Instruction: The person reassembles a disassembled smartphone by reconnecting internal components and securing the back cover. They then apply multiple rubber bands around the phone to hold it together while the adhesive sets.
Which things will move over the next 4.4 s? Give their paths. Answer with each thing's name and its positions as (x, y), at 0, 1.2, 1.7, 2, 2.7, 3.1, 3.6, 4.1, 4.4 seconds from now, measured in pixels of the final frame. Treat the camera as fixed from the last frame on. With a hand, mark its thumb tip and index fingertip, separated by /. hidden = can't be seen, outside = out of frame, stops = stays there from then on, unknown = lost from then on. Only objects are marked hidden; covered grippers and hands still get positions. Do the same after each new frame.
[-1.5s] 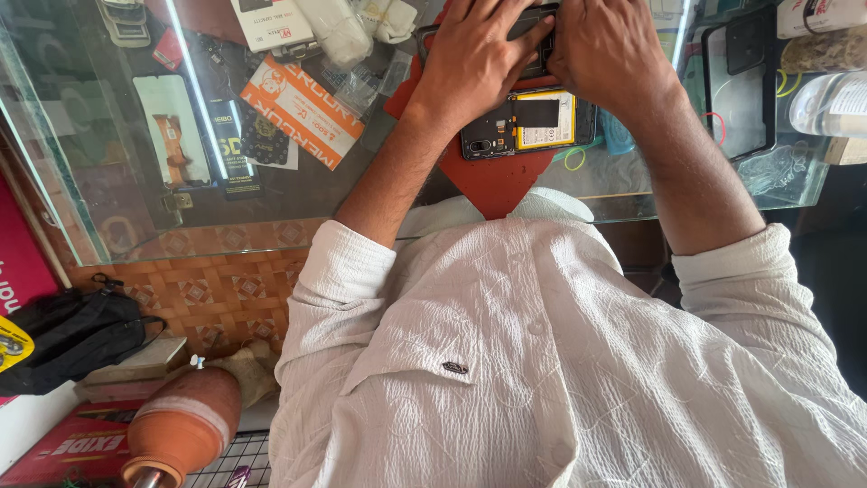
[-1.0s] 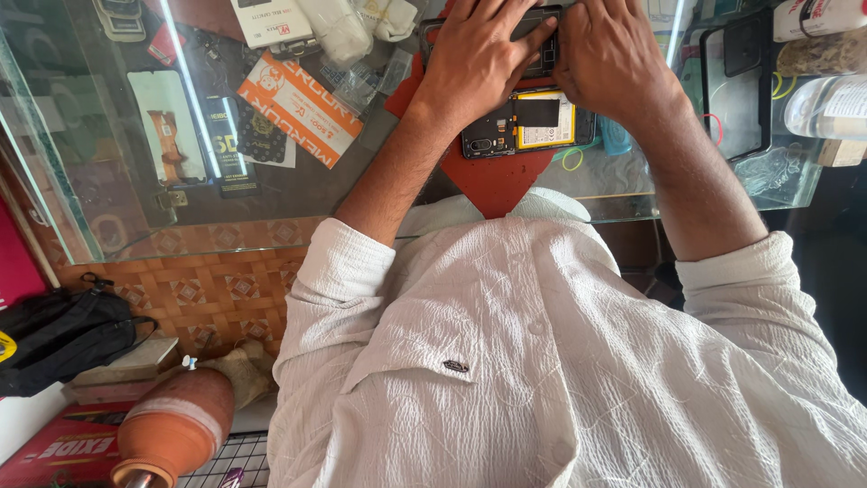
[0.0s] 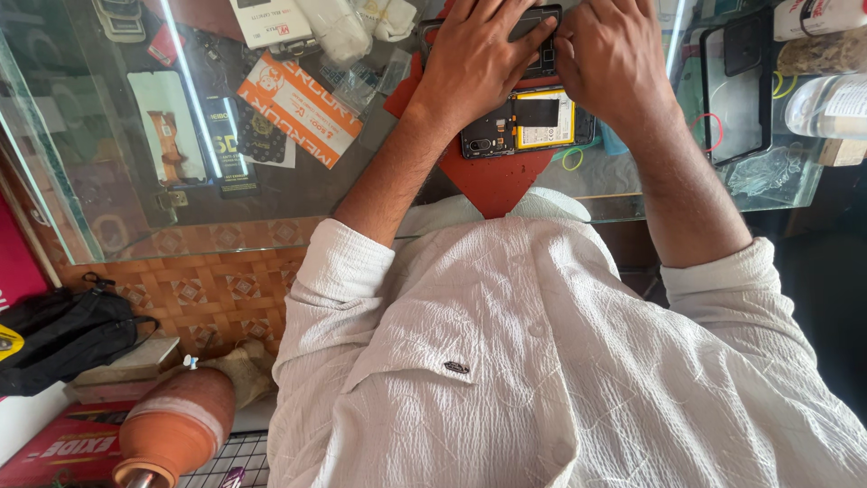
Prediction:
right hand: (573, 47)/(579, 40) (597, 56)/(600, 57) (569, 44)/(578, 47) (560, 49)/(579, 46) (585, 58)/(586, 55) (565, 47)/(582, 51) (557, 50)/(584, 51) (588, 54)/(594, 55) (563, 57)/(576, 60)

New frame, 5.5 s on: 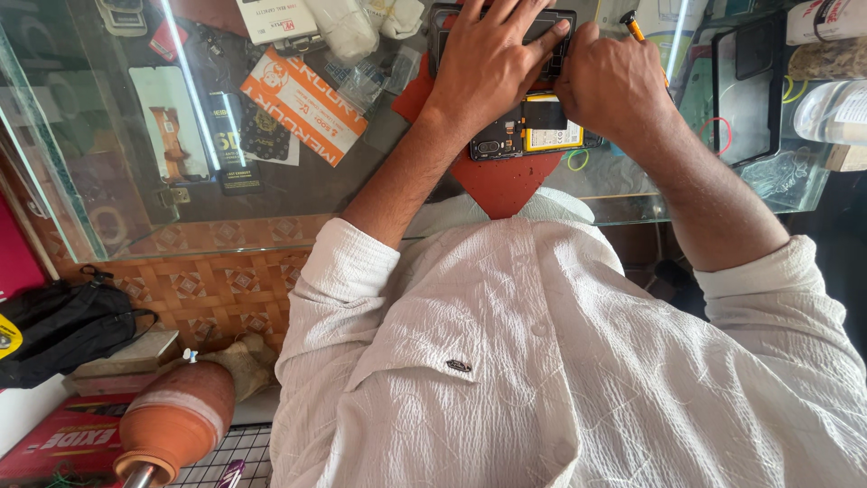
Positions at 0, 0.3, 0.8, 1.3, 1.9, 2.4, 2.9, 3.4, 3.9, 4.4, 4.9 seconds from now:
phone back cover: (503, 43) (503, 43) (503, 43) (503, 43) (503, 43) (503, 43) (503, 43) (503, 43) (503, 43) (503, 43) (520, 72)
left hand: (548, 50)/(565, 25) (549, 50)/(563, 27) (545, 55)/(566, 24) (544, 51)/(567, 24) (543, 50)/(564, 26) (548, 52)/(568, 24) (548, 53)/(567, 28) (549, 52)/(567, 25) outside (474, 68)/outside (473, 80)/(484, 43)
right hand: (564, 79)/(597, 56) (564, 81)/(598, 59) (586, 74)/(595, 71) (569, 65)/(584, 64) (564, 79)/(595, 64) (591, 81)/(601, 79) (567, 70)/(592, 71) (564, 93)/(592, 86) (745, 65)/(723, 89) (758, 49)/(757, 78) (651, 80)/(682, 39)

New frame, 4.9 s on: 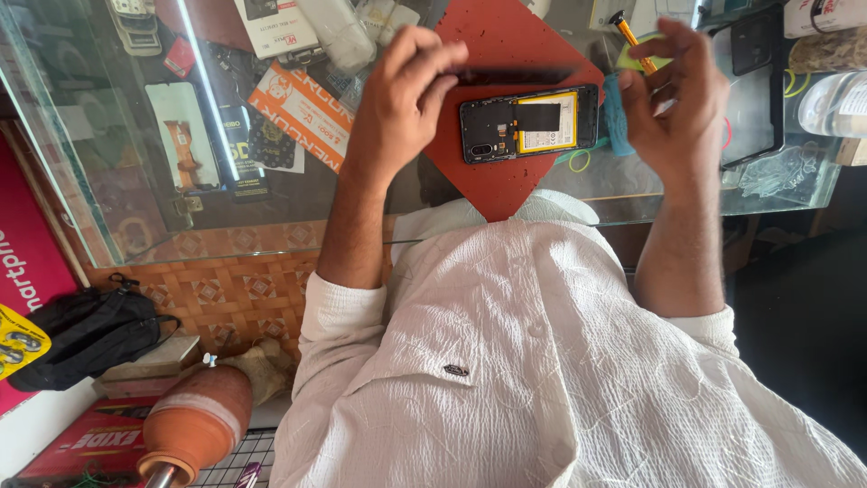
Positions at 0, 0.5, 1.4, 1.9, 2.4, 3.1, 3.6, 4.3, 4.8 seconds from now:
phone back cover: (504, 73) (521, 120) (536, 176) stops
left hand: (452, 84)/(458, 48) (473, 174)/(485, 143) (476, 193)/(485, 181) stops
right hand: (633, 75)/(660, 34) (554, 132)/(574, 74) (570, 172)/(573, 147) (518, 166)/(517, 154) (514, 168)/(513, 149) (517, 159)/(521, 148) (506, 148)/(513, 136) stops

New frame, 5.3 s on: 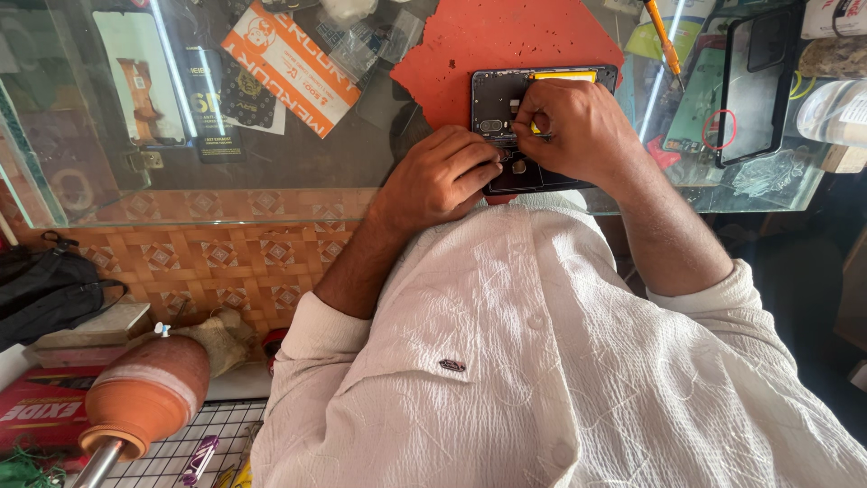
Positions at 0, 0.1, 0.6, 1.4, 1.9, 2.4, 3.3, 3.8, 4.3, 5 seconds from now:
left hand: (485, 180)/(495, 165) (485, 182)/(495, 165) (486, 181)/(495, 165) (486, 181)/(494, 166) (486, 180)/(494, 164) (488, 182)/(498, 166) (491, 213)/(494, 177) (487, 213)/(494, 187) (474, 186)/(473, 175) (504, 215)/(519, 178)
right hand: (521, 135)/(529, 123) (522, 135)/(530, 123) (519, 136)/(529, 121) (524, 124)/(530, 114) (519, 127)/(525, 115) (538, 115)/(540, 107) outside unknown

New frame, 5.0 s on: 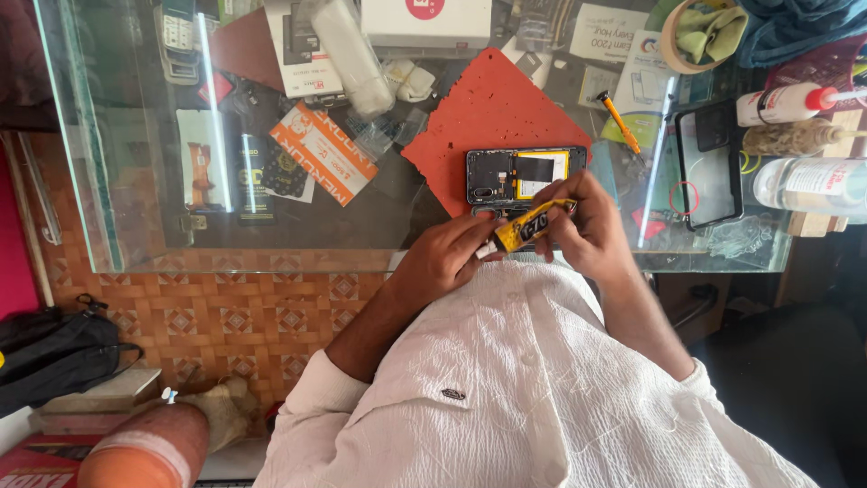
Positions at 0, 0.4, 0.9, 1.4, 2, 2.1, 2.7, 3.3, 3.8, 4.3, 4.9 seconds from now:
yellow glue tube: (530, 225) (515, 234) (506, 228) (503, 210) (500, 156) (497, 155) (492, 158) (492, 160) (488, 178) (488, 200) (496, 149)
small white glue cap: (486, 249) (474, 255) (455, 228) (431, 207) (422, 188) (423, 189) (425, 188) (446, 198) stops
left hand: (489, 253)/(499, 219) (482, 260)/(477, 231) (470, 227)/(458, 232) (432, 182)/(429, 225) (409, 171)/(430, 187) (409, 171)/(429, 186) (411, 171)/(429, 186) (438, 175)/(454, 162) stops
right hand: (556, 206)/(557, 200) (535, 230)/(528, 220) (507, 232)/(495, 217) (534, 214)/(492, 196) (507, 163)/(498, 141) (506, 163)/(496, 140) (511, 176)/(490, 141) (513, 185)/(492, 145) (510, 202)/(488, 162) (509, 219)/(489, 184) (516, 164)/(499, 135)

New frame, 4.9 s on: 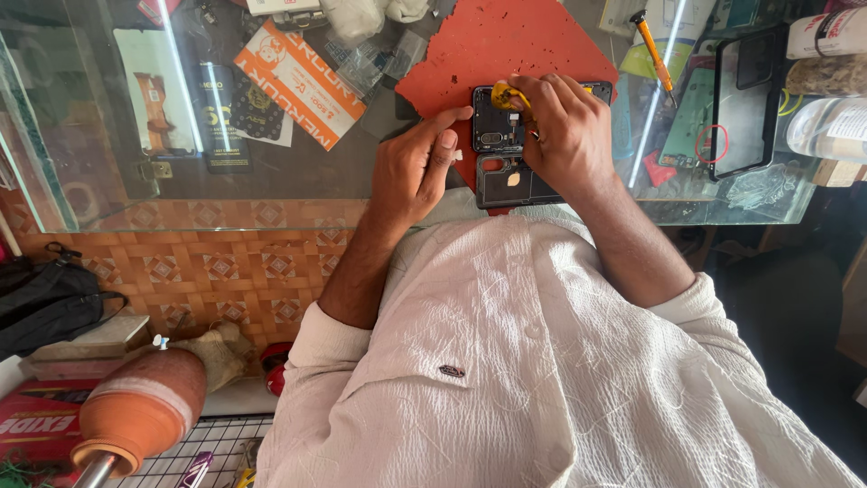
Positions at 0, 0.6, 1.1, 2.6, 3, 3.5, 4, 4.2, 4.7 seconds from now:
yellow glue tube: (513, 98) (526, 93) (556, 92) (646, 97) (645, 121) (638, 149) (613, 155) (537, 167) (514, 164)
right hand: (534, 117)/(519, 81) (549, 116)/(538, 83) (577, 111)/(565, 80) (657, 102)/(651, 96) (656, 126)/(650, 119) (654, 172)/(647, 145) (604, 154)/(610, 137) (545, 170)/(544, 146) (532, 186)/(517, 142)

